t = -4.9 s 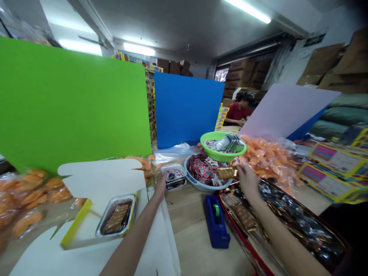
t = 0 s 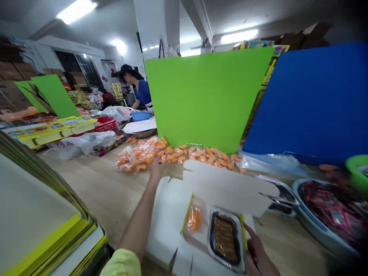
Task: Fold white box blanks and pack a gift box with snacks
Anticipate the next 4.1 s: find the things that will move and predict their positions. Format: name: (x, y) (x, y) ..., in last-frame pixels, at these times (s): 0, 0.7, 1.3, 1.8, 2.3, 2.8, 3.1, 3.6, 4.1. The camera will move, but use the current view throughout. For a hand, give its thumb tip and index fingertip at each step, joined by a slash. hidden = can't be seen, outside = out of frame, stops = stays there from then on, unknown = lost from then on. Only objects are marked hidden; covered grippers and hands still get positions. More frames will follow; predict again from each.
colorful gift box: (216, 222) (212, 227) (211, 228) (208, 231) (212, 232) (213, 232) (214, 233) (215, 235) (216, 236)
left hand: (166, 161)/(164, 158) (193, 191)/(183, 174) (191, 197)/(190, 186) (190, 204)/(189, 189) (188, 201)/(189, 189) (190, 210)/(193, 208) unknown
right hand: (243, 248)/(242, 226) (256, 231)/(262, 217) (243, 219)/(237, 210) (243, 233)/(238, 215) (244, 231)/(239, 216) (245, 231)/(242, 217) (247, 232)/(241, 215) (247, 232)/(242, 216) (244, 234)/(241, 217)

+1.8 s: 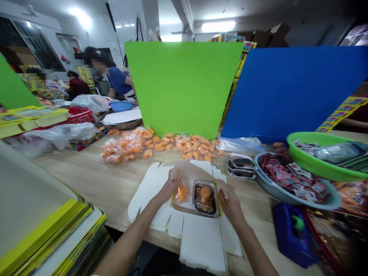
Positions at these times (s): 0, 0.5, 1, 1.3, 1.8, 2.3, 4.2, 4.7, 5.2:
colorful gift box: (195, 193) (198, 193) (199, 193) (200, 194) (201, 194) (201, 196) (199, 191) (205, 217) (210, 202)
left hand: (181, 177)/(178, 167) (179, 175)/(179, 167) (180, 182)/(182, 182) unknown

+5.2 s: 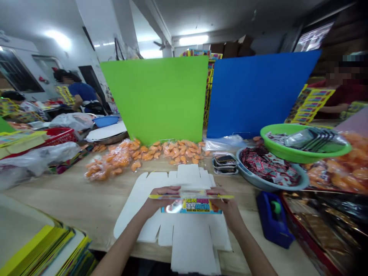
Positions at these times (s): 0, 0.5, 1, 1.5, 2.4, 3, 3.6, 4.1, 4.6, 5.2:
colorful gift box: (191, 202) (189, 189) (189, 188) (189, 187) (188, 189) (189, 189) (187, 189) (191, 190) stops
left hand: (173, 201)/(178, 193) (173, 187)/(172, 185) (174, 184)/(173, 183) (170, 183)/(169, 175) (164, 176)/(161, 189) (169, 182)/(172, 179) (171, 192)/(174, 181) unknown
right hand: (212, 198)/(209, 194) (216, 173)/(214, 173) (211, 168)/(211, 176) (209, 187)/(207, 176) (207, 185)/(207, 177) (205, 179)/(208, 180) (207, 189)/(202, 181) (208, 186)/(204, 179) (245, 198)/(239, 192) (282, 222)/(281, 227)

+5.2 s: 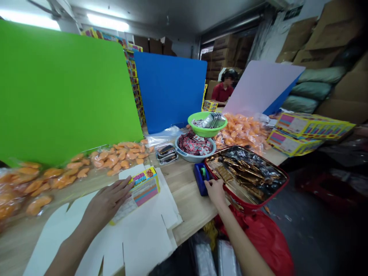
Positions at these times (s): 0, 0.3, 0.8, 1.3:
right hand: (207, 181)/(207, 184) (209, 180)/(207, 184) (209, 189)/(208, 194) (202, 195)/(204, 199)

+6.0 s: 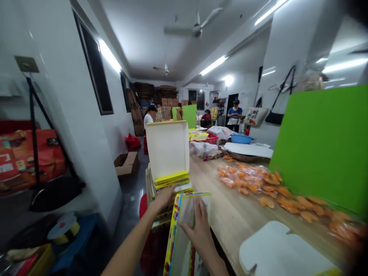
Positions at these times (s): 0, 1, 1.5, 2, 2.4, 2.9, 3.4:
yellow printed box with white interior: (189, 234) (190, 207) (178, 150) (168, 147) stops
left hand: (177, 197)/(179, 189) (175, 201)/(177, 192) (173, 200)/(176, 195) (173, 199)/(176, 187) (175, 194)/(172, 180) (174, 194)/(171, 181) (172, 194)/(169, 182)
right hand: (184, 221)/(194, 200) (198, 218)/(207, 201) (200, 152)/(207, 149) (186, 150)/(190, 143) (195, 168)/(202, 161) (226, 219)/(225, 208) (237, 242)/(236, 226)

